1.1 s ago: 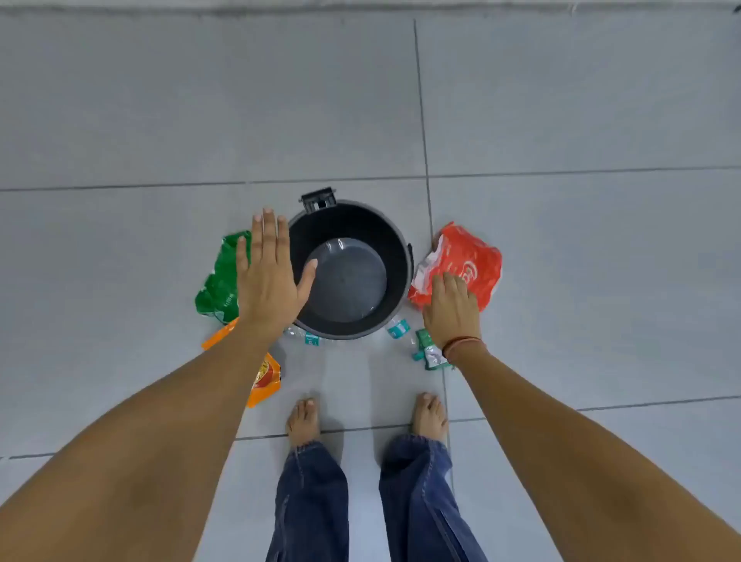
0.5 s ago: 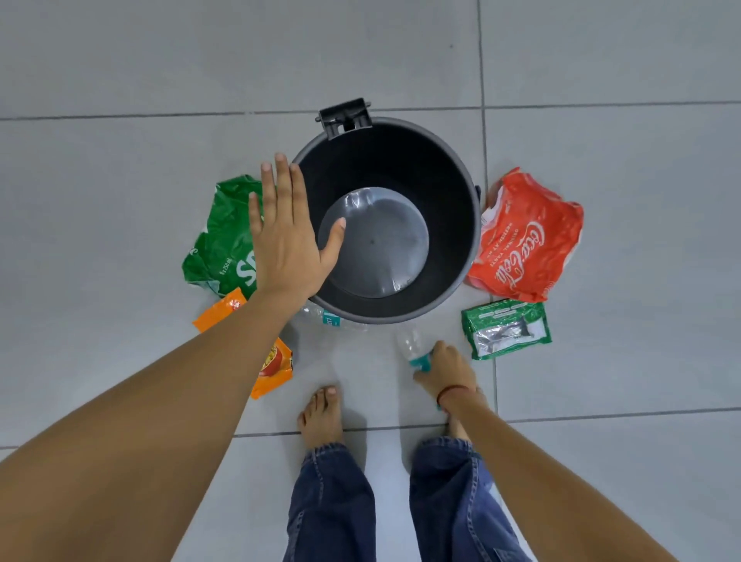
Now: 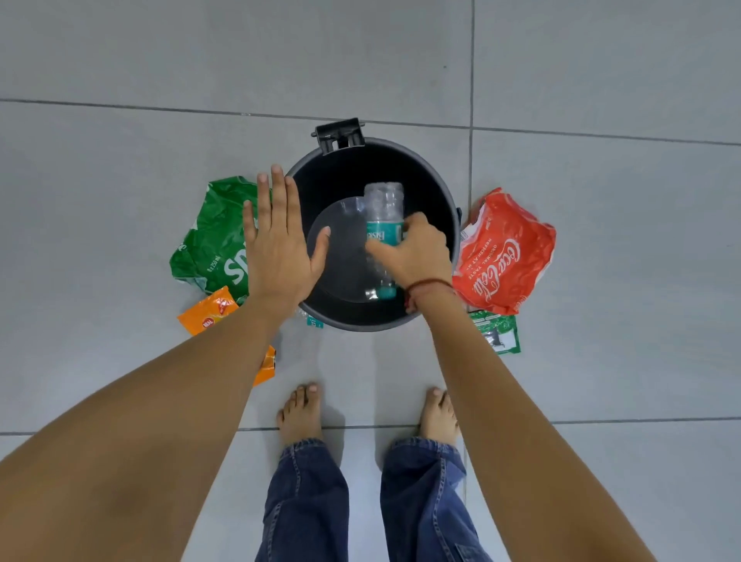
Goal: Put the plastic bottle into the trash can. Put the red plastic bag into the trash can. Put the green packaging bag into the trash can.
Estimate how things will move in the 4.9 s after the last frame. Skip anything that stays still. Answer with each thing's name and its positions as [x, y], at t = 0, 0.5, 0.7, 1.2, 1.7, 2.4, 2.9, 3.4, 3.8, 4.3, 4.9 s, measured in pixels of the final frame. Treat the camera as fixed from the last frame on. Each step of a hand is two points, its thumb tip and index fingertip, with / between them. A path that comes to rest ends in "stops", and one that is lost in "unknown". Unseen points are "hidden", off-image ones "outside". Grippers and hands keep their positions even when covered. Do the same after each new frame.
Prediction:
clear plastic bottle with teal label: [384, 236] [347, 233] [347, 233] [347, 233] hidden hidden hidden hidden hidden hidden hidden
red Coca-Cola plastic bag: [505, 254] [505, 254] [508, 254] [444, 216] [379, 228] [363, 247] stops
small green and silver packet: [496, 331] [496, 331] [496, 331] [496, 331] [496, 331] [466, 342] [502, 226] [355, 237] [351, 253] stops
clear plastic bottle with teal label: [313, 321] [313, 321] [313, 321] [313, 321] [313, 321] [313, 321] [313, 321] [313, 321] [313, 321] [320, 326] [340, 200]
left hand: [322, 226]/[284, 179] [319, 219]/[285, 176] [320, 218]/[284, 176] [307, 216]/[283, 175] [312, 217]/[284, 176] [314, 213]/[283, 174] [318, 215]/[286, 174] [314, 218]/[285, 176] [269, 297]/[243, 271] [322, 366]/[327, 349] [352, 225]/[320, 192]
right hand: [366, 240]/[394, 230] [448, 306]/[476, 272] [463, 280]/[462, 275] [388, 272]/[385, 233] [321, 284]/[327, 234] [433, 327]/[482, 337] [458, 236]/[516, 207] [331, 266]/[350, 225] [395, 215]/[429, 169] [398, 213]/[445, 165] [405, 211]/[445, 165]

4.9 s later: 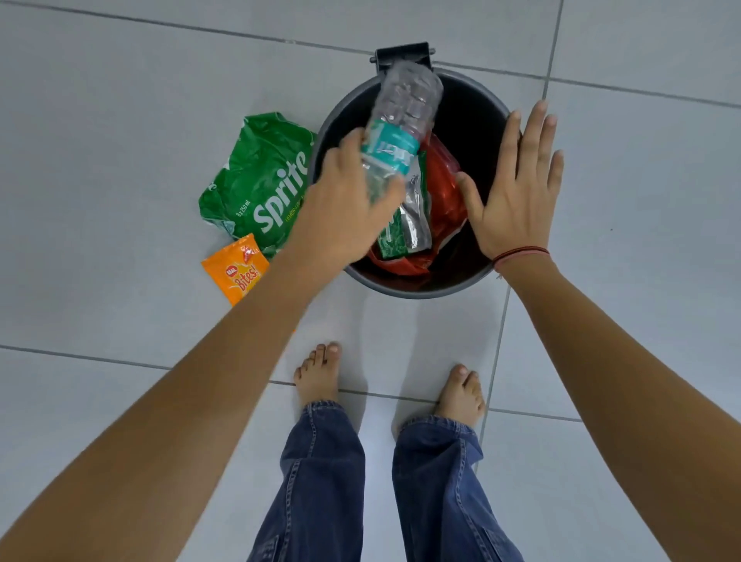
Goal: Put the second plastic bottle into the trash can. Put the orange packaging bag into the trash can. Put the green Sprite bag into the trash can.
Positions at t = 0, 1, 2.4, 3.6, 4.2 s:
clear plastic bottle with teal label: [394, 139] [424, 217] hidden hidden hidden
orange snack packet: [240, 271] [249, 284] [399, 214] [399, 214] hidden
green Sprite plastic bag: [259, 183] [259, 183] [259, 183] [370, 179] [396, 184]
left hand: [403, 172]/[370, 130] [335, 366]/[323, 340] [288, 173]/[289, 137] [431, 212]/[426, 216] [456, 218]/[443, 184]
right hand: [465, 164]/[522, 112] [465, 163]/[524, 110] [478, 157]/[521, 111] [477, 157]/[517, 117] [473, 164]/[516, 119]

